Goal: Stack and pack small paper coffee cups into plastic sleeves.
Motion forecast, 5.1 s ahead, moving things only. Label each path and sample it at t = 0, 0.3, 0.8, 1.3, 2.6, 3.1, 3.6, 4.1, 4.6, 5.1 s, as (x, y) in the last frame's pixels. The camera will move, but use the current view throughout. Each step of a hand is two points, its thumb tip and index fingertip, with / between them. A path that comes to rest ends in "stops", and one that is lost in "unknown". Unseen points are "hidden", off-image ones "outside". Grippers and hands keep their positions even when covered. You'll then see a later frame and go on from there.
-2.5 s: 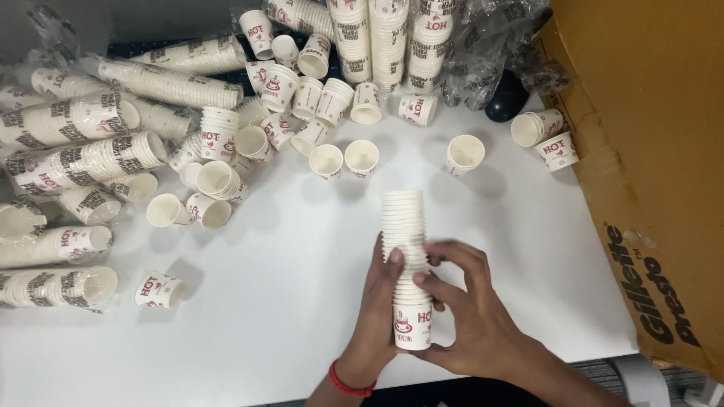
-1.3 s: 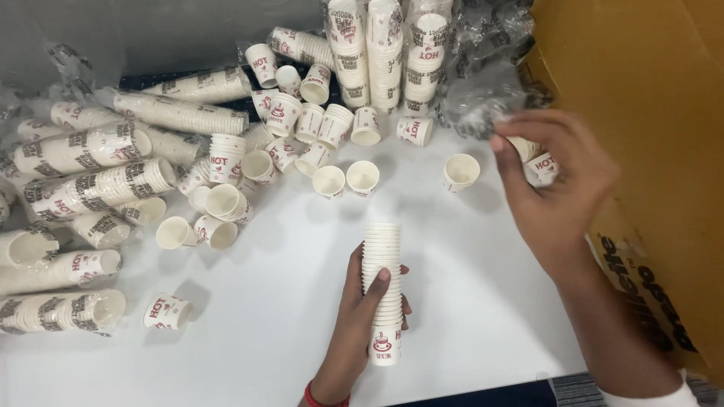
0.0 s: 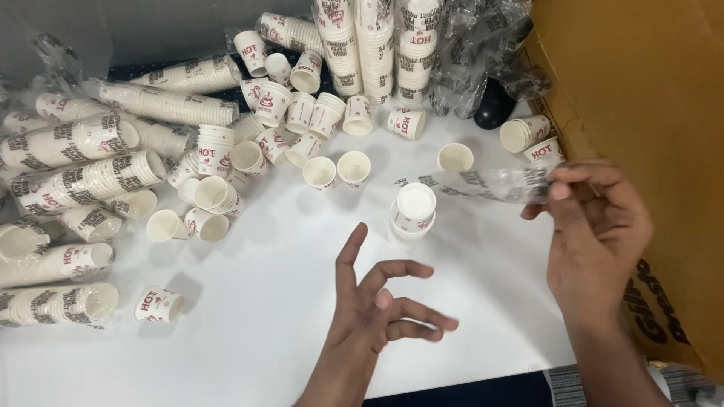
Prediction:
tall stack of paper cups: (413, 211) (413, 211) (413, 211) (413, 211) (413, 211) (413, 211) (432, 214) (438, 230) (424, 210) (420, 219)
clear printed plastic sleeve: (492, 184) (566, 207) (371, 295) (387, 311) (377, 284) (395, 192) (437, 209) (436, 230) (424, 206) (419, 219)
left hand: (370, 277)/(363, 229) (365, 249)/(363, 218) (319, 234)/(336, 188) (391, 268)/(388, 261) (391, 234)/(402, 215) (399, 220)/(401, 177) (400, 234)/(404, 212) (416, 269)/(408, 218) (407, 245)/(397, 214) (393, 257)/(380, 247)
right hand: (548, 187)/(545, 188) (664, 241)/(664, 221) (384, 393)/(392, 385) (419, 266)/(434, 227) (468, 209)/(452, 187) (445, 195)/(431, 181) (445, 231)/(439, 215) (442, 264)/(432, 229) (442, 246)/(446, 240) (408, 302)/(418, 298)

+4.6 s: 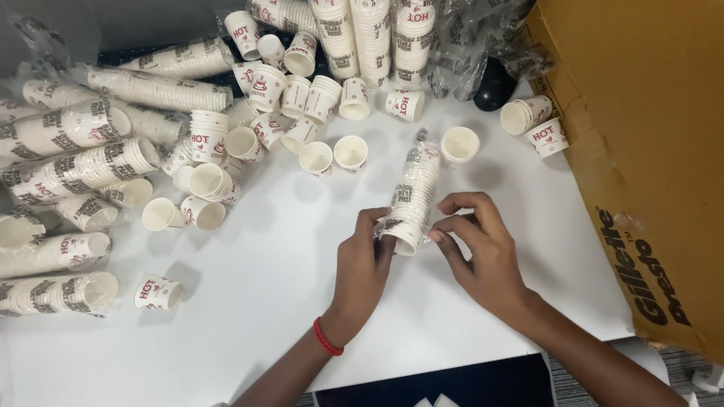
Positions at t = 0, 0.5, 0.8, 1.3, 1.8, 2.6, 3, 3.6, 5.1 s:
tall stack of paper cups: (412, 199) (408, 208) (413, 212) (411, 231) (386, 250) (89, 255) stops
clear printed plastic sleeve: (413, 194) (408, 208) (412, 212) (409, 227) (386, 250) (89, 255) stops
small paper cup: (405, 105) (405, 105) (405, 105) (405, 105) (405, 105) (405, 105) (398, 99) (405, 177) hidden
left hand: (398, 235)/(387, 203) (383, 247)/(370, 237) (383, 241)/(381, 228) (404, 277)/(393, 233) (408, 291)/(389, 262) (158, 224)/(164, 188) (347, 228)/(342, 210) (348, 221)/(343, 186) (403, 259)/(388, 199)
right hand: (432, 235)/(435, 229) (397, 293)/(408, 289) (423, 270)/(414, 254) (444, 246)/(422, 241) (418, 272)/(406, 264) (431, 199)/(428, 155) (403, 118)/(393, 96) (411, 197)/(426, 139) (439, 206)/(449, 185)

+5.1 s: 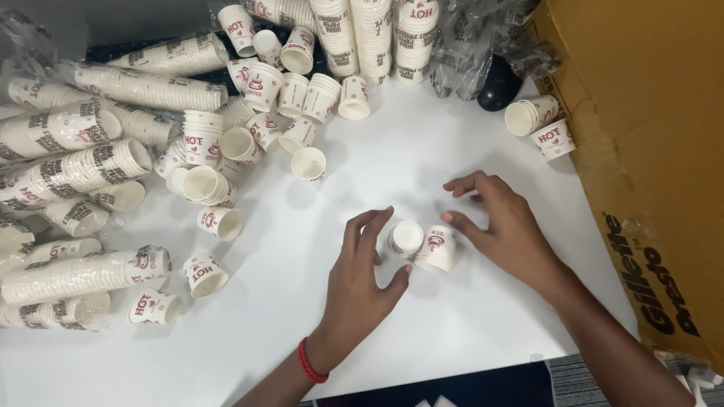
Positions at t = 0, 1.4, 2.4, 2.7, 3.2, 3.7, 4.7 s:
small paper cup: (436, 249) (411, 226) hidden hidden hidden hidden hidden
small paper cup: (205, 275) (197, 288) (394, 301) (464, 238) (443, 190) hidden hidden
small paper cup: (155, 306) (155, 306) (371, 301) (362, 277) (373, 275) (403, 235) hidden
short stack of paper cups: (531, 114) (531, 114) (531, 114) (531, 114) (531, 114) (531, 114) (513, 119)
tall stack of paper cups: hidden hidden (410, 219) (410, 219) (410, 219) (403, 231) (403, 239)
left hand: (406, 272)/(390, 210) (255, 283)/(203, 251) (417, 324)/(369, 255) (389, 294)/(381, 250) (391, 283)/(369, 244) (413, 244)/(400, 196) (342, 198)/(333, 149)
right hand: (443, 216)/(453, 193) (410, 255)/(407, 222) (412, 316)/(408, 279) (467, 227)/(455, 193) (446, 214)/(450, 179) (415, 263)/(425, 203) (490, 165)/(515, 114)

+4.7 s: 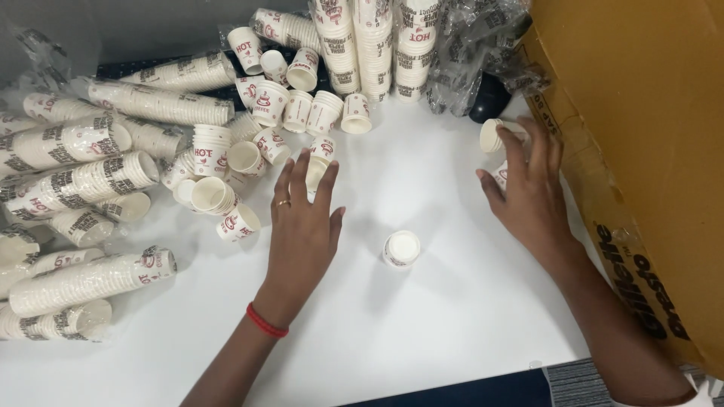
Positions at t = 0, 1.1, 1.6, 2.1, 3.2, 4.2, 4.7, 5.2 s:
short stack of paper cups: (501, 135) (425, 227) hidden hidden hidden hidden hidden hidden
short stack of paper cups: (324, 113) (323, 242) (401, 245) hidden hidden hidden hidden hidden
small paper cup: (503, 175) (503, 175) (503, 175) (479, 176) (401, 245) hidden hidden hidden
short stack of paper cups: (213, 196) (213, 196) (213, 196) (213, 196) (222, 206) (378, 272) (410, 232) (431, 232)
small paper cup: (238, 223) (238, 223) (238, 223) (238, 223) (253, 221) (475, 233) (471, 237) (493, 216)
left hand: (341, 210)/(333, 163) (313, 252)/(307, 225) (418, 269)/(412, 223) (385, 271)/(357, 211) (263, 232)/(250, 221) (361, 288)/(347, 244) (401, 251)/(397, 222) (456, 267)/(410, 215)
right hand: (481, 178)/(503, 131) (423, 250)/(434, 213) (410, 277)/(401, 206) (489, 195)/(458, 169) (421, 276)/(430, 250) (473, 239)/(489, 210) (476, 253)/(486, 213) (502, 233)/(516, 191)

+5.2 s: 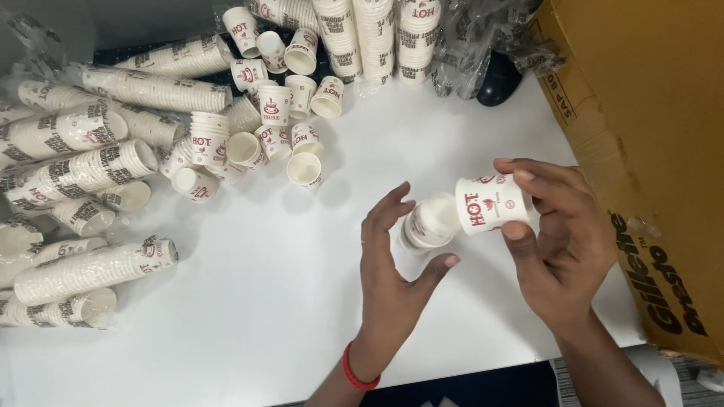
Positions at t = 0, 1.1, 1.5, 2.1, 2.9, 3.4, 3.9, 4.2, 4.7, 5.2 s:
tall stack of paper cups: (428, 226) (427, 265) (415, 261) (406, 258) (488, 344) (516, 308) (454, 330) (451, 337) (447, 332) (443, 331)
clear printed plastic sleeve: hidden (607, 299) (607, 299) (598, 284) (378, 194) (371, 187) (366, 195) (357, 201) (345, 204) (373, 196)
left hand: (458, 257)/(411, 203) (440, 310)/(388, 216) (428, 294)/(368, 218) (567, 369)/(604, 354) (394, 280)/(387, 260) (396, 289)/(395, 264) (381, 268)/(393, 246) (393, 271)/(405, 241) (412, 282)/(428, 255) (413, 274)/(426, 254)
right hand: (505, 222)/(521, 178) (439, 350)/(404, 232) (439, 333)/(388, 248) (412, 322)/(378, 249) (550, 394)/(456, 340) (526, 312)/(494, 272) (474, 382)/(432, 312) (442, 383)/(421, 311) (448, 372)/(431, 311) (462, 371)/(433, 315)

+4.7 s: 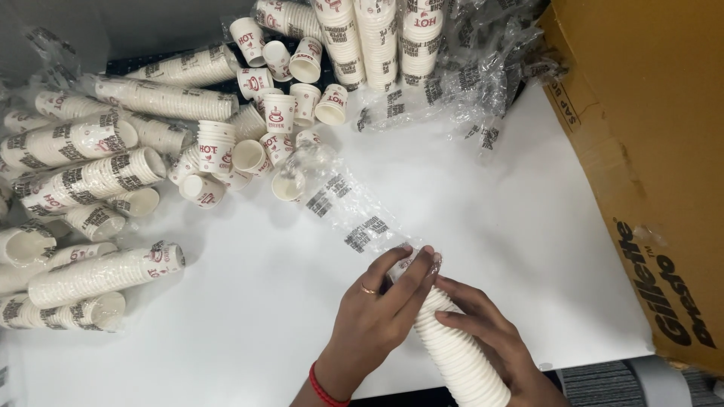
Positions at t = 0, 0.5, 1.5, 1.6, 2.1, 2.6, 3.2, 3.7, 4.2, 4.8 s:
tall stack of paper cups: (450, 337) (447, 337) (447, 327) (452, 331) (458, 303) (464, 279) (408, 257) (402, 266) (408, 262) (426, 251)
clear printed plastic sleeve: (348, 209) (376, 201) (371, 238) (366, 243) (420, 238) (455, 248) (404, 237) (403, 244) (408, 243) (424, 239)
left hand: (415, 287)/(431, 260) (416, 279)/(429, 259) (436, 331)/(449, 316) (442, 338)/(454, 323) (461, 348)/(477, 342) (470, 382)/(477, 374) (416, 323)/(407, 315) (397, 306)/(382, 268) (395, 317)/(389, 287) (414, 312)/(411, 305)
right hand: (451, 378)/(434, 316) (465, 377)/(436, 320) (472, 295)/(447, 272) (464, 314)/(445, 305) (473, 323)/(476, 287) (468, 309)/(493, 297) (456, 302)/(437, 263) (424, 295)/(421, 300) (418, 316)/(420, 316) (450, 304)/(453, 287)

